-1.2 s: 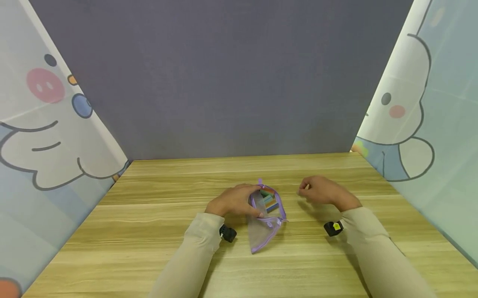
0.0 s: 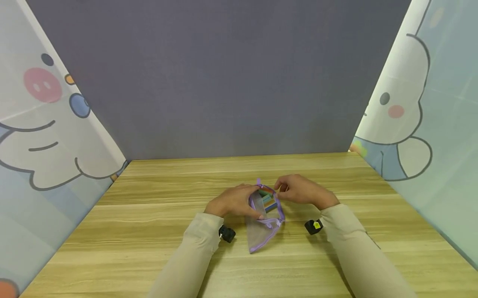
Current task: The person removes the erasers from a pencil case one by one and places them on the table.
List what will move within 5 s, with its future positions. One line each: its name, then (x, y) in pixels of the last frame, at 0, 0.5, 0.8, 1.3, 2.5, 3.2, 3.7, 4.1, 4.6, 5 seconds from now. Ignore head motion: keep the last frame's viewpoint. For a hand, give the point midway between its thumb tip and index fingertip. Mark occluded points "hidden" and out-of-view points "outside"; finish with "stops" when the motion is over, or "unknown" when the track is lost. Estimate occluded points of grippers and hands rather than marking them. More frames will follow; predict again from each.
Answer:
right hand: (276, 196) (274, 203) (274, 205) (274, 206) (275, 210) (274, 213) (276, 212) (276, 213) (277, 210) (275, 206)

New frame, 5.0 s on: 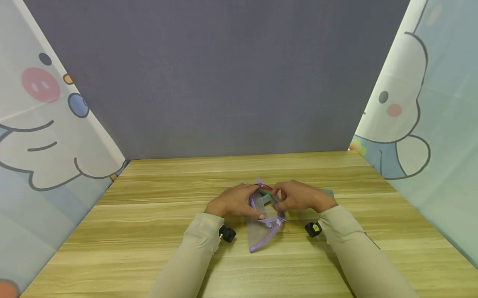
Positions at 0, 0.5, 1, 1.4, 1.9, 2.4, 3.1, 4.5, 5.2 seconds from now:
blue and orange eraser: (276, 200) (276, 195) (277, 194) (280, 191) (287, 188) (291, 187) (296, 185) (309, 181) (319, 190)
right hand: (275, 205) (275, 201) (277, 198) (282, 195) (287, 193) (291, 192) (296, 188) (310, 184) (320, 197)

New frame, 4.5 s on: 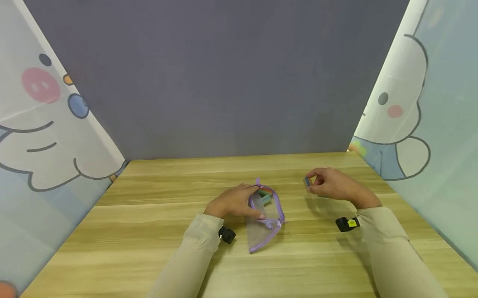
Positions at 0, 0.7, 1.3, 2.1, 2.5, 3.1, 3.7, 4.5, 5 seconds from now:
blue and orange eraser: (308, 182) (317, 191) (326, 198) (330, 204) stops
right hand: (309, 185) (319, 198) (330, 205) (334, 211) (336, 210) (336, 208) (336, 207) (332, 192) (328, 192)

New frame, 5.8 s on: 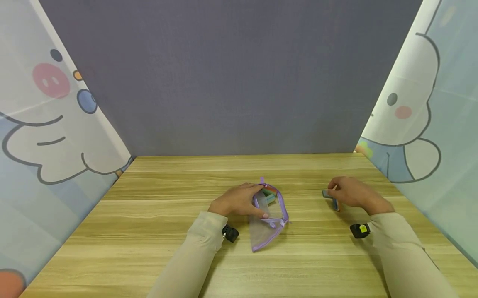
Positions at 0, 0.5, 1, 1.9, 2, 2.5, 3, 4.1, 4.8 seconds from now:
right hand: (331, 194) (326, 193) (315, 194) (277, 201) (276, 201) (268, 204) (269, 204) (272, 207) (274, 211)

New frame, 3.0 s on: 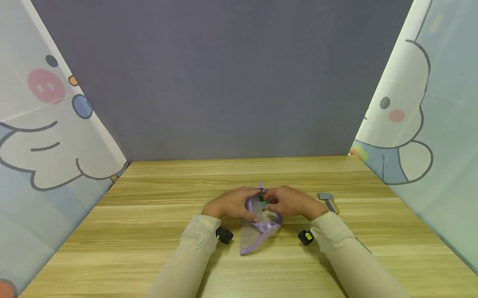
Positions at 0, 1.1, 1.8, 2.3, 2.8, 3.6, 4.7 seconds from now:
right hand: (265, 207) (268, 210) (270, 214) (270, 214) (271, 214) (276, 212) (266, 215)

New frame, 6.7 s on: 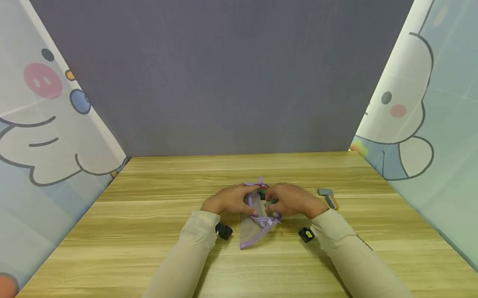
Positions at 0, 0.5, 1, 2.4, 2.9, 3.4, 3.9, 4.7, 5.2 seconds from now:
pale teal eraser: (271, 204) (273, 201) (274, 199) (284, 198) (285, 198) (290, 197) (293, 195) (301, 191) (304, 189)
right hand: (266, 209) (268, 209) (269, 208) (282, 204) (284, 203) (289, 202) (293, 201) (300, 195) (303, 193)

